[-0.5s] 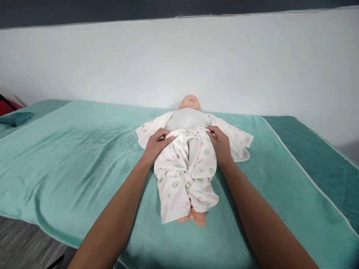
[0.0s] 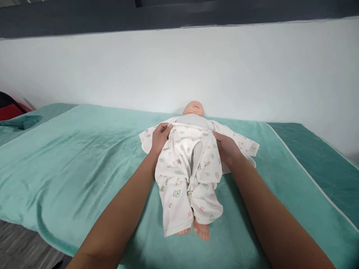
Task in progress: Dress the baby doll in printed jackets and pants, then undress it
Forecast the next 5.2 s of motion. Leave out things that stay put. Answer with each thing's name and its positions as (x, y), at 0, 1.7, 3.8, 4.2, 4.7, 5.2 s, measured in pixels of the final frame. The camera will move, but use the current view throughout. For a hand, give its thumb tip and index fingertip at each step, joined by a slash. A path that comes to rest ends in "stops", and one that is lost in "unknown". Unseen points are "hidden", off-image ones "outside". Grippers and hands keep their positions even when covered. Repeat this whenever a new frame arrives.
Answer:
left hand: (172, 125)/(171, 128) (171, 130)/(173, 137) (175, 128)/(169, 135) (181, 128)/(178, 128) (178, 118)/(175, 120) (188, 124)/(185, 125)
right hand: (208, 131)/(208, 136) (207, 141)/(209, 137) unknown

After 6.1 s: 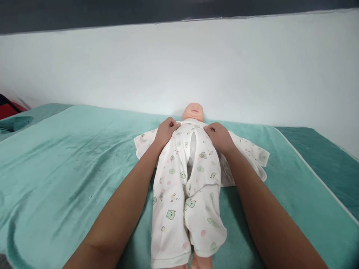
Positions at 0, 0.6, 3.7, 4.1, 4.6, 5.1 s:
left hand: (179, 124)/(175, 127) (171, 140)/(172, 139) unknown
right hand: (205, 126)/(207, 134) (212, 137)/(209, 134) (208, 141)/(209, 146) (217, 136)/(216, 134) (208, 131)/(206, 128) (198, 125)/(203, 131)

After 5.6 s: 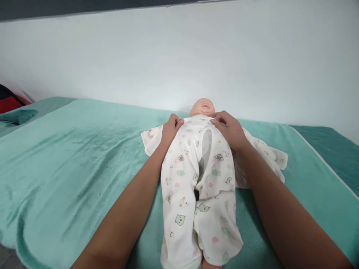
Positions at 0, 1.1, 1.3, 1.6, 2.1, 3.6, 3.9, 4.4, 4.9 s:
white printed baby pants: (197, 185) (197, 178) (198, 183) (196, 188) (195, 192) (201, 189) (199, 191) (198, 209) (201, 222)
left hand: (182, 120)/(178, 123) (179, 143)/(181, 127) (170, 164)/(178, 152) (162, 201)/(166, 195) outside outside outside outside outside
right hand: (213, 121)/(218, 125) (221, 156)/(224, 134) (235, 185)/(234, 163) (210, 261)/(202, 248) outside (223, 254)/(220, 253) (224, 252)/(218, 241) outside outside

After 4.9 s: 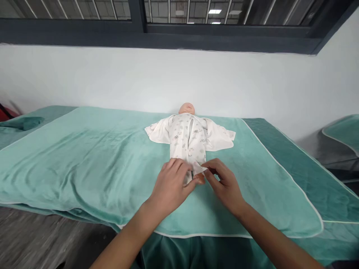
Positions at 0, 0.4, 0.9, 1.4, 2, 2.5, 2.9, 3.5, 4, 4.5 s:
white printed baby pants: (188, 147) (188, 148) (188, 152) (188, 152) (188, 152) (189, 152) (188, 152) (190, 155) stops
left hand: (195, 177)/(191, 174) (192, 170)/(193, 174) (185, 184)/(189, 187) (184, 167)/(185, 171) (171, 151)/(171, 156) (180, 145)/(179, 140) (178, 142)/(178, 140) (166, 150)/(167, 155) (169, 153)/(171, 159) (163, 147)/(167, 149)
right hand: (206, 170)/(201, 169) (207, 173)/(203, 172) (210, 188)/(210, 191) (203, 166)/(205, 171) (200, 159)/(203, 166) (197, 150)/(194, 149) (195, 152)/(192, 150) (203, 159)/(197, 161) (215, 147)/(212, 148) (221, 140)/(224, 140)

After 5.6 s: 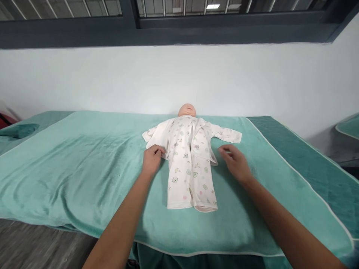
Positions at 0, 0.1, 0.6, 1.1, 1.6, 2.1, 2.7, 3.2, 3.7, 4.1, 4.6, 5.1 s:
white printed baby jacket: (204, 138) (204, 139) (204, 138) (205, 138) (204, 138) (198, 141) (190, 131) (189, 138) stops
left hand: (159, 152)/(164, 152) (159, 152)/(164, 153) (159, 152)/(165, 152) (159, 152)/(164, 152) (156, 146)/(153, 142) (155, 145)/(153, 146) (194, 143)/(195, 145) (185, 142)/(188, 152) (175, 139)/(177, 147) (149, 138)/(144, 134) (140, 131)/(138, 132) (141, 129)/(139, 130)
right hand: (221, 150)/(221, 150) (229, 142)/(232, 141) (239, 130)/(242, 123) (241, 136)/(244, 129) (220, 130)/(219, 126) (194, 118)/(191, 114) (194, 121)/(190, 117) (180, 122)/(182, 122) (189, 114)/(191, 117) (191, 117)/(194, 119) (193, 120)/(191, 115) (196, 117)/(198, 118)

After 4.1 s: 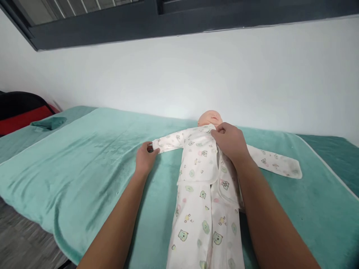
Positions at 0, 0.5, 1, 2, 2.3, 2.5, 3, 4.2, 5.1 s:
left hand: (158, 148)/(153, 143) (149, 140)/(147, 140) (150, 137)/(148, 137) (214, 127)/(213, 130) (215, 123)/(213, 125) (217, 124)/(214, 126) (215, 126)/(213, 127) (210, 130)/(214, 129) (205, 132)/(214, 132)
right hand: (215, 132)/(218, 136) (217, 136)/(214, 129) (221, 132)/(225, 135) (222, 125)/(221, 130) (219, 126)/(218, 129) (220, 126)/(218, 128) (219, 127)/(215, 127) (221, 132)/(216, 132) (221, 133)/(214, 132)

